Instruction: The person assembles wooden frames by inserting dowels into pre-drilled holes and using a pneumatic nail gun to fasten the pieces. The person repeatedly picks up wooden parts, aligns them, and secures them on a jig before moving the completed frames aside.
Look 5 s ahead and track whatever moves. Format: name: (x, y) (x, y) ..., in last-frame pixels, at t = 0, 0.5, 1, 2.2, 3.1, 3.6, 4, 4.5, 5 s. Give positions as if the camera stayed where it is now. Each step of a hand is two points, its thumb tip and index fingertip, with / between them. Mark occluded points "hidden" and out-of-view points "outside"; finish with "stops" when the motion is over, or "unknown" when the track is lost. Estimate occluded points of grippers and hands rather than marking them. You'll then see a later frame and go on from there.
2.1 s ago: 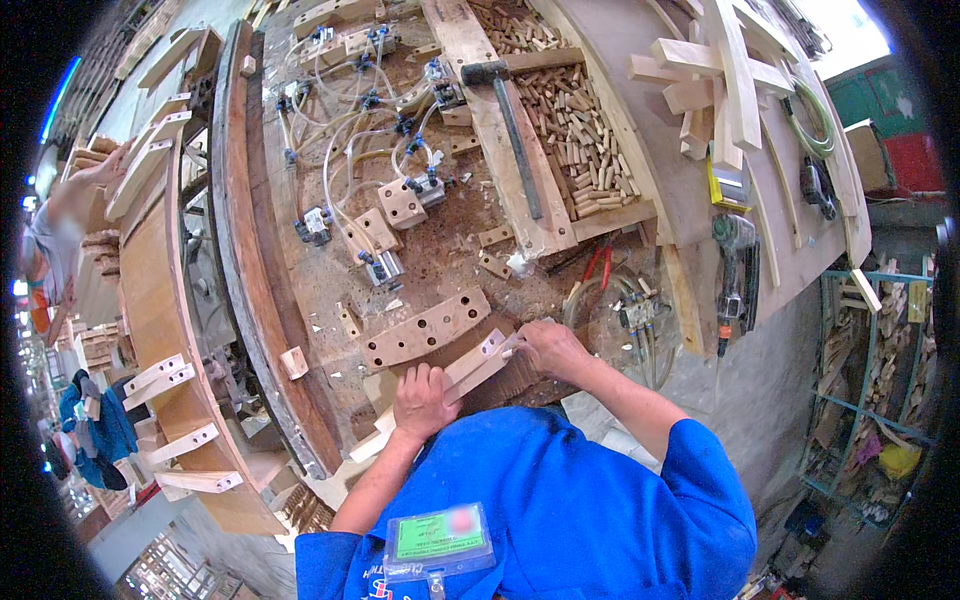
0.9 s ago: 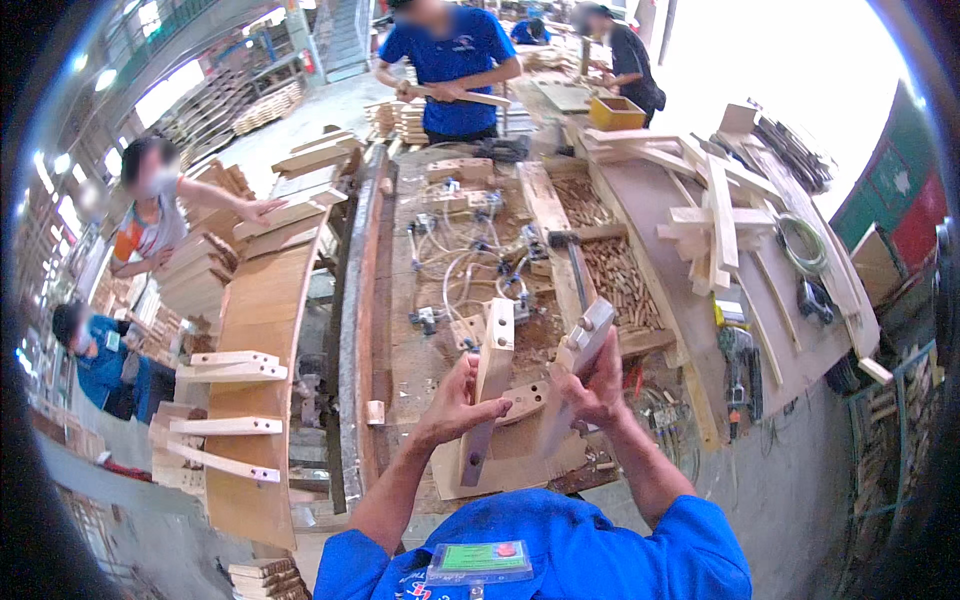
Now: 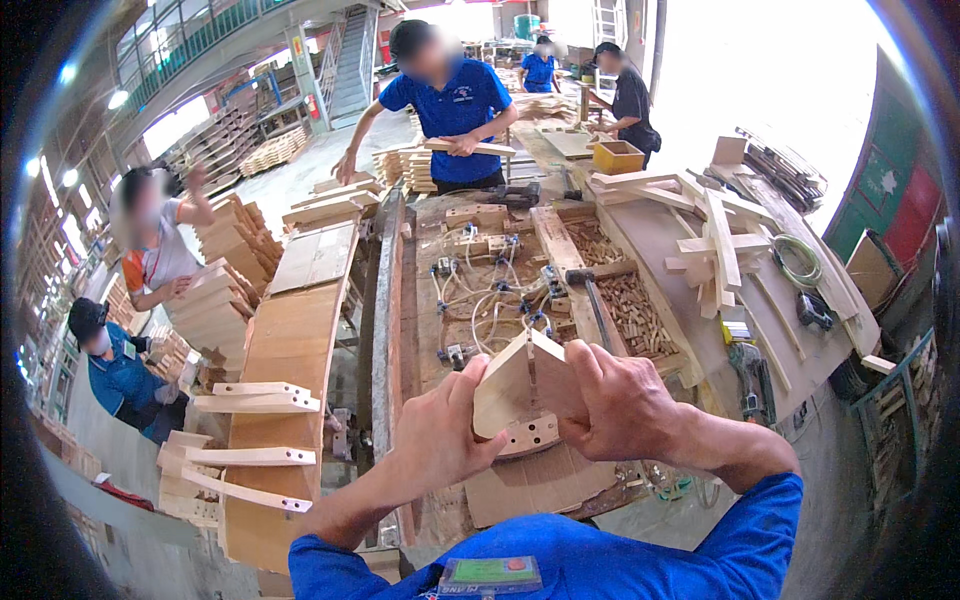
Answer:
long mitered wooden rail: (498, 393) (510, 381) (495, 318) (520, 416) stops
short mitered wooden rail: (558, 384) (569, 372) (575, 319) (575, 341) stops
left hand: (500, 432)/(481, 357) (511, 417)/(494, 340) (503, 344)/(492, 277) (496, 445)/(490, 417) (454, 454)/(470, 430) (465, 434)/(470, 413) (457, 359)/(451, 352) (455, 385)/(449, 380) (519, 450)/(513, 449)
right hand: (571, 422)/(574, 359) (569, 408)/(584, 350) (564, 334)/(586, 284) (588, 406)/(595, 400) (599, 358)/(625, 333) (576, 366)/(621, 330) (573, 365)/(618, 329) (628, 380)/(658, 361) (699, 423)/(705, 423)

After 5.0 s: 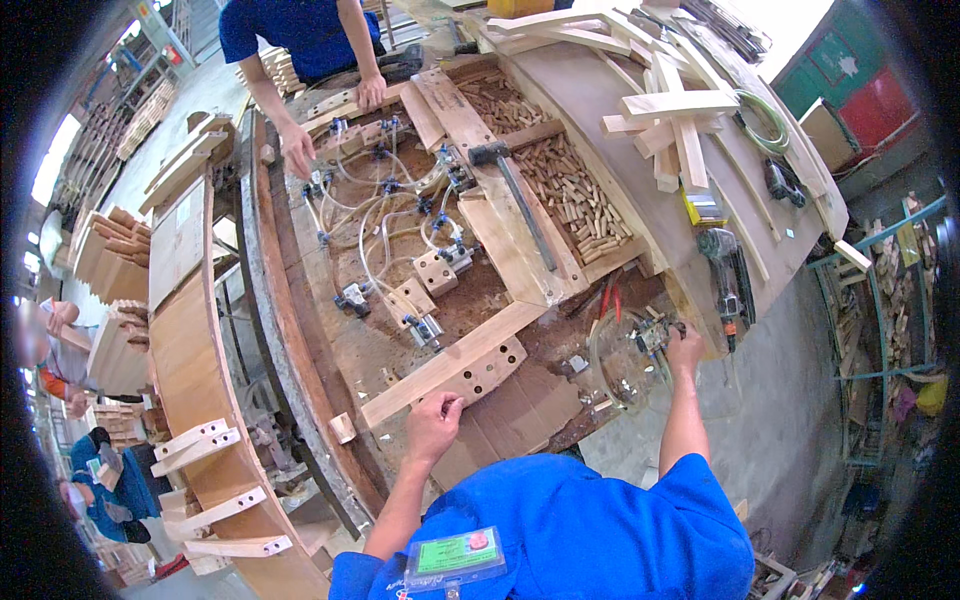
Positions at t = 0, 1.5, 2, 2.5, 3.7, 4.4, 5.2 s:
pneumatic nail gun: (725, 276) (725, 276) (725, 276) (725, 276) (725, 275) (609, 327) (575, 315)
left hand: (462, 401)/(456, 398) (470, 400)/(461, 398) (471, 400)/(462, 398) (471, 399)/(463, 397) (487, 391)/(480, 393) (588, 351)/(576, 338) (568, 336)/(562, 331)
right hand: (671, 320)/(677, 318) (681, 314)/(682, 326) (678, 314)/(680, 325) (678, 312)/(680, 323) (716, 268)/(737, 260) (631, 302)/(611, 334) (583, 286)/(575, 332)

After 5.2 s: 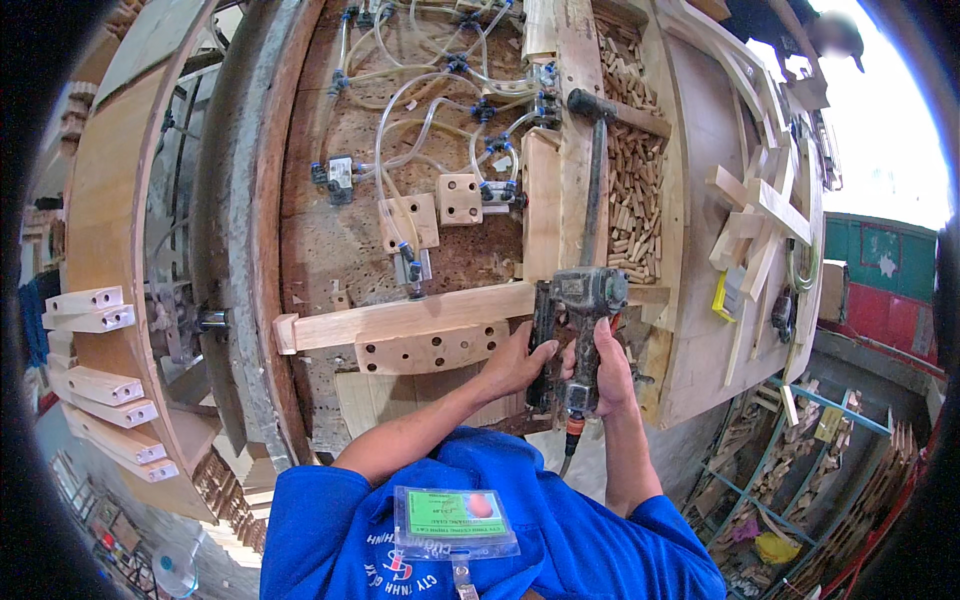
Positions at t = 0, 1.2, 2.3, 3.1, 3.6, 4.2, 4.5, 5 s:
long mitered wooden rail: (413, 316) (413, 316) (413, 316) (413, 316) (423, 315) (441, 312) (470, 315) (728, 280)
short mitered wooden rail: (542, 207) (542, 207) (542, 207) (542, 207) (542, 207) (544, 215) (565, 223) (802, 139)
pneumatic nail gun: (578, 333) (579, 337) (711, 355) stops
left hand: (553, 343)/(543, 328) (555, 348)/(546, 331) (358, 186)/(335, 163) (362, 200)/(347, 174) (380, 306)/(363, 304) (406, 315)/(369, 309) (406, 326)/(362, 325) (654, 323)/(631, 313)
right hand: (608, 317)/(573, 357) (605, 322)/(571, 356) (707, 349)/(730, 343) (636, 363)/(656, 360) (621, 370)/(648, 364) (622, 371)/(648, 365) (628, 384)/(655, 380) (522, 376)/(530, 331)

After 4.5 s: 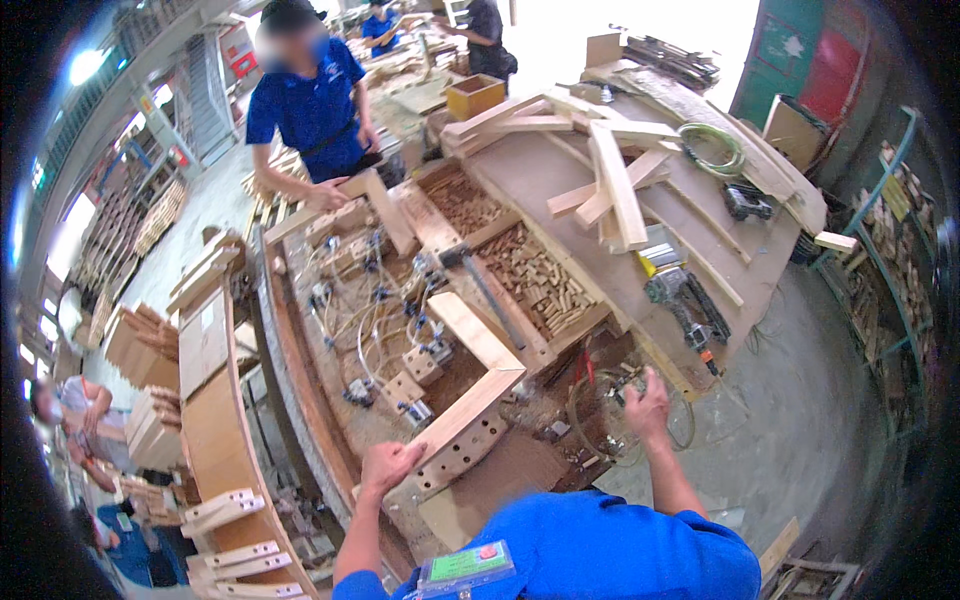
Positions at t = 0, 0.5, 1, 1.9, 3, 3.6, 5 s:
long mitered wooden rail: (454, 418) (532, 271) (613, 172) (605, 187) stops
short mitered wooden rail: (475, 331) (512, 141) (624, 124) hidden hidden (633, 129) (633, 129)
long mitered wooden rail: (240, 568) (240, 568) (240, 568) (240, 568) (287, 599) (457, 501) (476, 510)
short mitered wooden rail: (255, 589) (255, 589) (255, 589) (255, 589) outside (480, 491) (502, 498)
left hand: (425, 446)/(408, 463) (512, 337)/(514, 344) (486, 318)/(474, 297) (435, 438)/(428, 430) (288, 593)/(276, 579) (484, 513)/(457, 502) (500, 510)/(484, 496)
right hand: (628, 386)/(649, 364) (481, 426)/(476, 400) (576, 209)/(564, 204) (568, 219)/(558, 227) (541, 365)/(538, 361) (557, 300)/(565, 299) (519, 472)/(528, 467)

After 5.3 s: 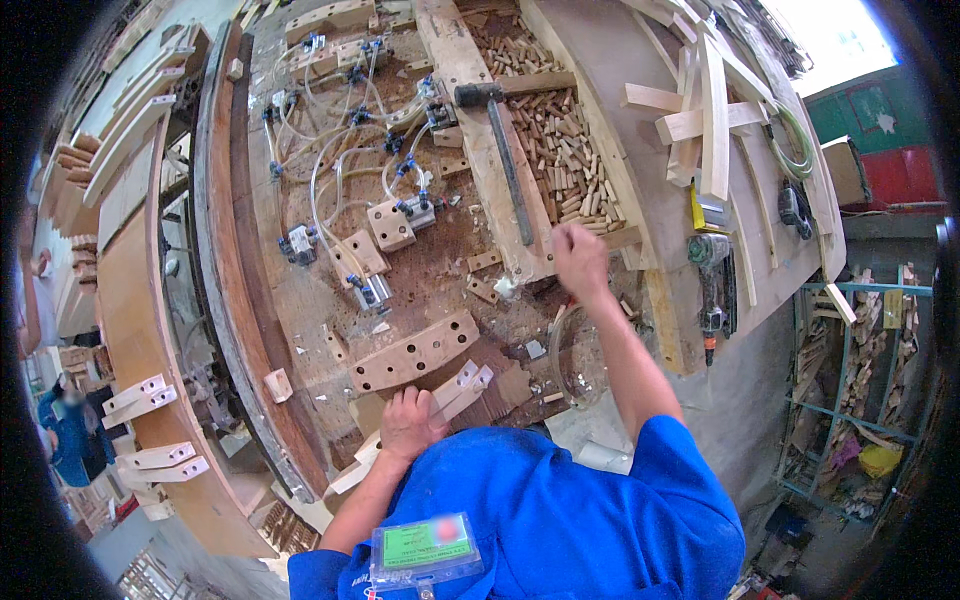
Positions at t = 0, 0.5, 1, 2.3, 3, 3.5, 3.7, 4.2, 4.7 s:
long mitered wooden rail: (422, 409) (422, 409) (418, 414) (426, 408) (322, 408) (294, 470) (305, 465) (309, 450) (292, 457)
short mitered wooden rail: (454, 405) (455, 404) (450, 409) (464, 405) (454, 480) (373, 560) (364, 578) (330, 565) (333, 572)
small wooden dowel: (483, 378) (485, 377) hidden (498, 372) (421, 347) (320, 421) hidden hidden hidden
small wooden dowel: hidden (571, 207) (491, 377) (485, 386) (408, 383) (334, 442) hidden hidden hidden
left hand: (440, 423)/(426, 406) (440, 422)/(426, 405) (441, 423)/(427, 404) (455, 422)/(429, 393) (371, 445)/(310, 379) (333, 490)/(249, 450) (330, 488)/(254, 453) (326, 478)/(250, 440) (315, 523)/(277, 451)
right hand: (554, 230)/(556, 233) (565, 205)/(570, 202) (498, 379)/(501, 371) (470, 418)/(478, 376) (446, 421)/(451, 339) (415, 490)/(395, 437) (412, 507)/(399, 476) (386, 503)/(373, 473) (394, 502)/(366, 477)

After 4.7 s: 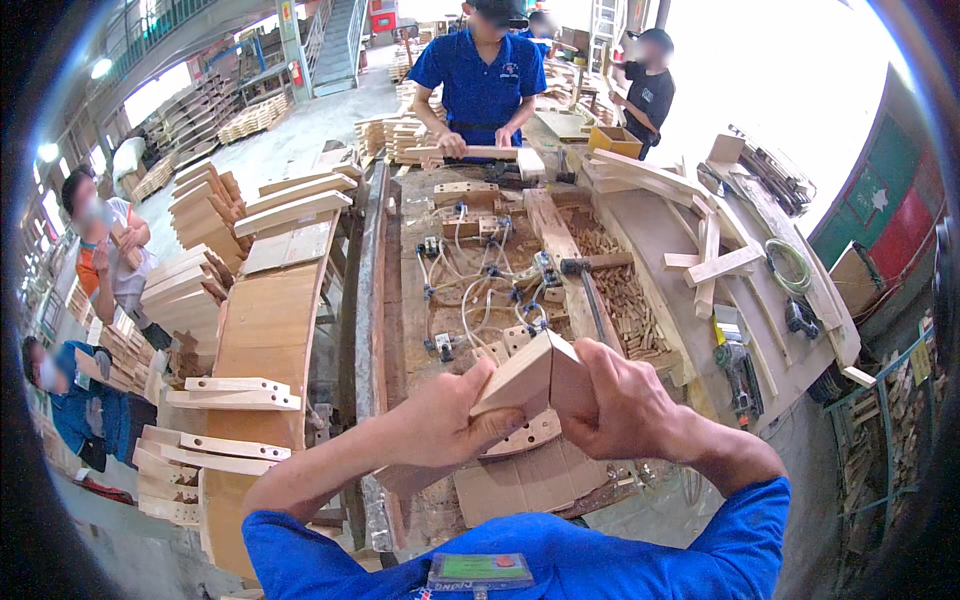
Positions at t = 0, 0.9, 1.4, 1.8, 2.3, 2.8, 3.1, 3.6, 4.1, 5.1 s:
long mitered wooden rail: (502, 393) (513, 431) (516, 417) stops
short mitered wooden rail: (573, 384) (586, 331) (573, 348) (571, 351) (568, 346) (570, 335) (570, 336) stops
left hand: (518, 424)/(496, 384) (483, 457)/(484, 423) (487, 449)/(479, 418) (446, 450)/(449, 421) (444, 451)/(457, 419) (443, 452)/(459, 423) (459, 408)/(461, 385) (447, 353)/(442, 351) (448, 345)/(441, 338) (531, 436)/(524, 435)
right hand: (572, 416)/(582, 359) (579, 387)/(580, 392) (567, 424)/(567, 421) (576, 413)/(579, 408) (571, 409)/(574, 402) (588, 360)/(621, 334) (569, 367)/(607, 327) unknown

